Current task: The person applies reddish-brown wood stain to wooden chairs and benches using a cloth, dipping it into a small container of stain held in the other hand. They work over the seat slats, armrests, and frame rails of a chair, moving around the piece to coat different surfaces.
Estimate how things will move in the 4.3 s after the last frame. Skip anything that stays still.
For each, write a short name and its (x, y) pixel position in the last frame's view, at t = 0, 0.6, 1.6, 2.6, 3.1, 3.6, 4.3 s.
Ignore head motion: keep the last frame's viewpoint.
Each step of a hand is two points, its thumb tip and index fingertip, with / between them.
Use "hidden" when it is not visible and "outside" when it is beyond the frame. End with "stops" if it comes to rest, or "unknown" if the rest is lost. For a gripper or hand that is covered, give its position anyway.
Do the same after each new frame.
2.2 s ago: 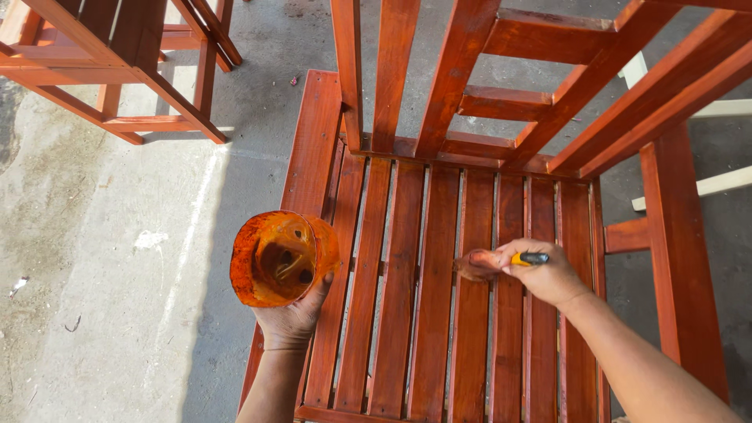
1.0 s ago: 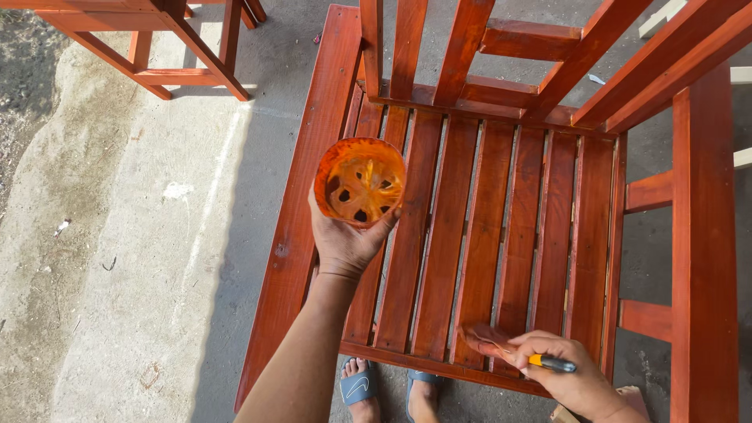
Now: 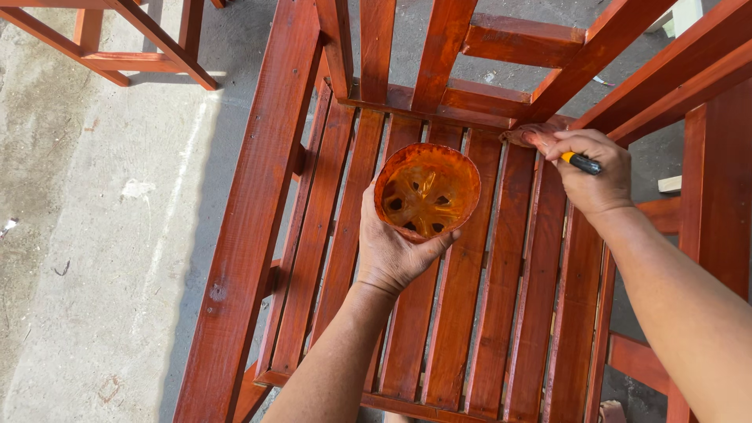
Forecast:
orange plastic stain container: (427, 193) (520, 220) (444, 207) (537, 219) (579, 249) (512, 208) (500, 176)
cloth-wrapped brush with yellow and black handle: (550, 148) (549, 329) (600, 199) (573, 336) outside (597, 283) (595, 247)
left hand: (458, 232)/(402, 176) (554, 276)/(480, 188) (487, 249)/(420, 185) (583, 282)/(512, 190) (630, 322)/(556, 217) (558, 261)/(494, 189) (543, 233)/(478, 161)
right hand: (544, 150)/(546, 149) (533, 339)/(541, 352) (599, 198)/(602, 189) (564, 341)/(570, 340) outside (592, 288)/(583, 288) (579, 255)/(573, 255)

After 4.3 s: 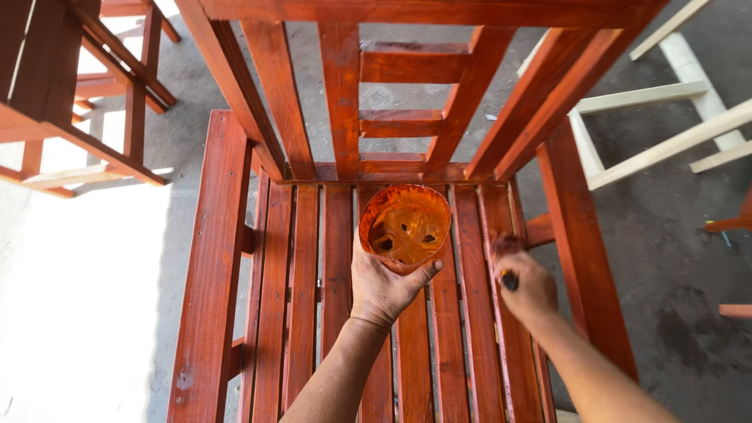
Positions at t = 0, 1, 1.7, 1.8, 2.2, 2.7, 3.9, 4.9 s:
orange plastic stain container: (405, 227) (568, 284) (532, 142) (544, 125) (513, 119) (600, 130) outside (545, 128)
cloth-wrapped brush with yellow and black handle: (506, 262) outside (576, 303) (571, 264) (559, 160) (562, 243) outside (632, 158)
left hand: (445, 264)/(389, 217) (645, 396)/(541, 244) (617, 210)/(505, 124) (629, 181)/(509, 111) (587, 156)/(484, 110) (689, 193)/(565, 119) outside/(749, 255) (617, 165)/(516, 122)
right hand: (497, 271)/(492, 272) outside (562, 327)/(567, 338) (561, 280)/(562, 289) (545, 185)/(545, 188) (556, 277)/(549, 257) outside (622, 152)/(616, 165)

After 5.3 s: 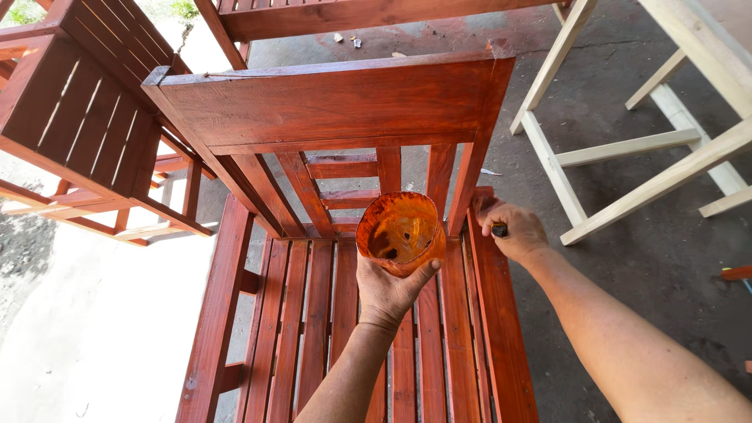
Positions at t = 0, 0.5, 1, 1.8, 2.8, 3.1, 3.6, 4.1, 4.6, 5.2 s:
orange plastic stain container: (401, 233) (434, 291) (479, 381) (501, 380) (504, 378) (551, 400) outside outside outside outside
cloth-wrapped brush with yellow and black handle: (491, 217) (518, 377) outside outside outside outside outside outside outside outside
left hand: (440, 261)/(391, 224) (479, 349)/(422, 274) outside/(463, 345) outside/(480, 346) outside/(483, 344) outside/(521, 362) outside/(567, 394) outside outside outside
right hand: (475, 218)/(475, 229) (511, 377)/(501, 394) outside outside outside outside outside outside outside outside

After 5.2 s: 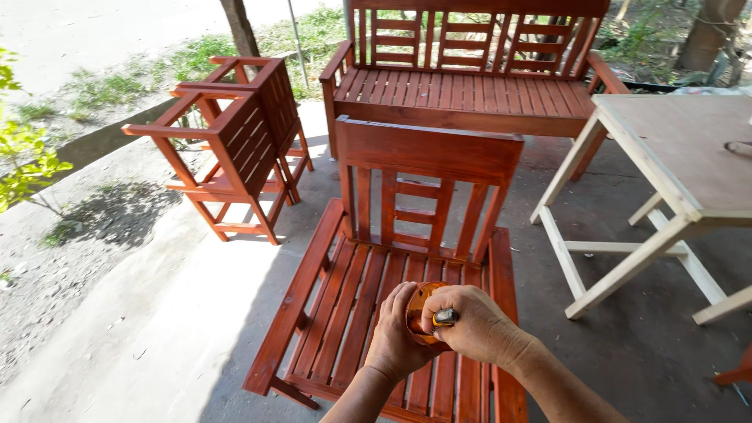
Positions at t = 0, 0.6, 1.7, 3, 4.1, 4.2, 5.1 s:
orange plastic stain container: (425, 311) (295, 290) (278, 221) (271, 188) (259, 231) (263, 234) (258, 169)
cloth-wrapped brush with yellow and black handle: (435, 320) (292, 291) (344, 205) (334, 220) (263, 371) (257, 380) (271, 332)
left hand: (452, 343)/(413, 280) (319, 315)/(276, 264) (290, 238)/(259, 207) (274, 190)/(272, 185) (257, 254)/(262, 224) (259, 256)/(267, 228) (254, 185)/(262, 167)
right hand: (436, 332)/(430, 330) (292, 299)/(284, 295) (358, 202)/(360, 200) (332, 228)/(329, 224) (253, 382)/(247, 383) (249, 392)/(241, 391) (270, 326)/(264, 323)

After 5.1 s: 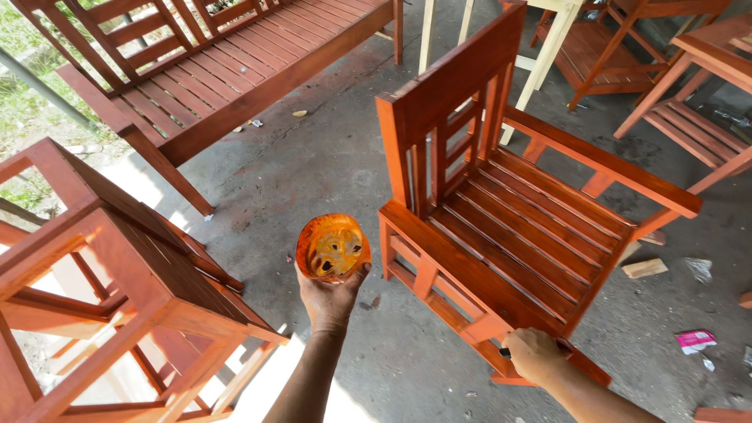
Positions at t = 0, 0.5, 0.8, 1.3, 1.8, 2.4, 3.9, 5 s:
orange plastic stain container: (333, 248) (312, 203) (316, 190) (309, 185) (371, 200) (435, 249) (443, 252) (337, 196)
cloth-wrapped brush with yellow and black handle: (531, 350) (455, 281) (400, 252) (390, 255) (458, 305) (571, 401) (559, 371) (487, 280)
left hand: (367, 262)/(322, 244) (308, 206)/(303, 199) (341, 200)/(309, 187) (330, 199)/(303, 182) (390, 222)/(365, 194) (458, 277)/(422, 238) (468, 277)/(433, 239) (356, 208)/(332, 193)
right hand: (515, 351)/(513, 356) (438, 281)/(432, 284) (391, 265)/(391, 270) (388, 268)/(391, 270) (450, 323)/(452, 329) (566, 416)/(562, 420) (557, 365)/(549, 369) (480, 278)/(482, 280)

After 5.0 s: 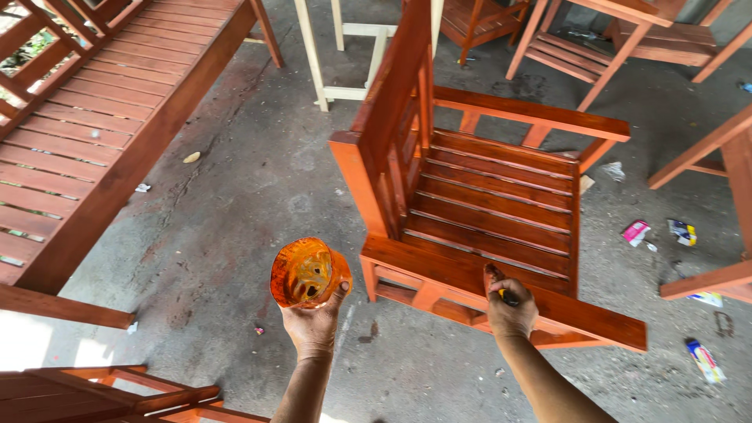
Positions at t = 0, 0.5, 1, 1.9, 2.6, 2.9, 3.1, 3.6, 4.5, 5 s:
orange plastic stain container: (310, 274) (272, 277) (325, 268) (404, 294) (468, 308) (454, 303) (405, 286) (337, 255) (340, 263) (343, 260)
cloth-wrapped brush with yellow and black handle: (499, 286) (389, 255) (481, 283) (581, 320) (537, 331) (469, 325) (450, 289) (427, 220) (422, 226) (420, 237)
left hand: (344, 282)/(299, 270) (302, 282)/(262, 276) (357, 277)/(318, 264) (441, 307)/(391, 285) (496, 332)/(435, 287) (478, 324)/(421, 284) (429, 308)/(368, 276) (362, 271)/(306, 247) (371, 268)/(317, 262) (371, 267)/(318, 260)
right hand: (491, 286)/(494, 287) (381, 254)/(383, 253) (478, 279)/(482, 278) (569, 317)/(572, 313) (541, 343)/(549, 352) (473, 332)/(473, 337) (455, 306)/(459, 303) (422, 225)/(424, 224) (416, 228)/(419, 227) (413, 239)/(416, 237)

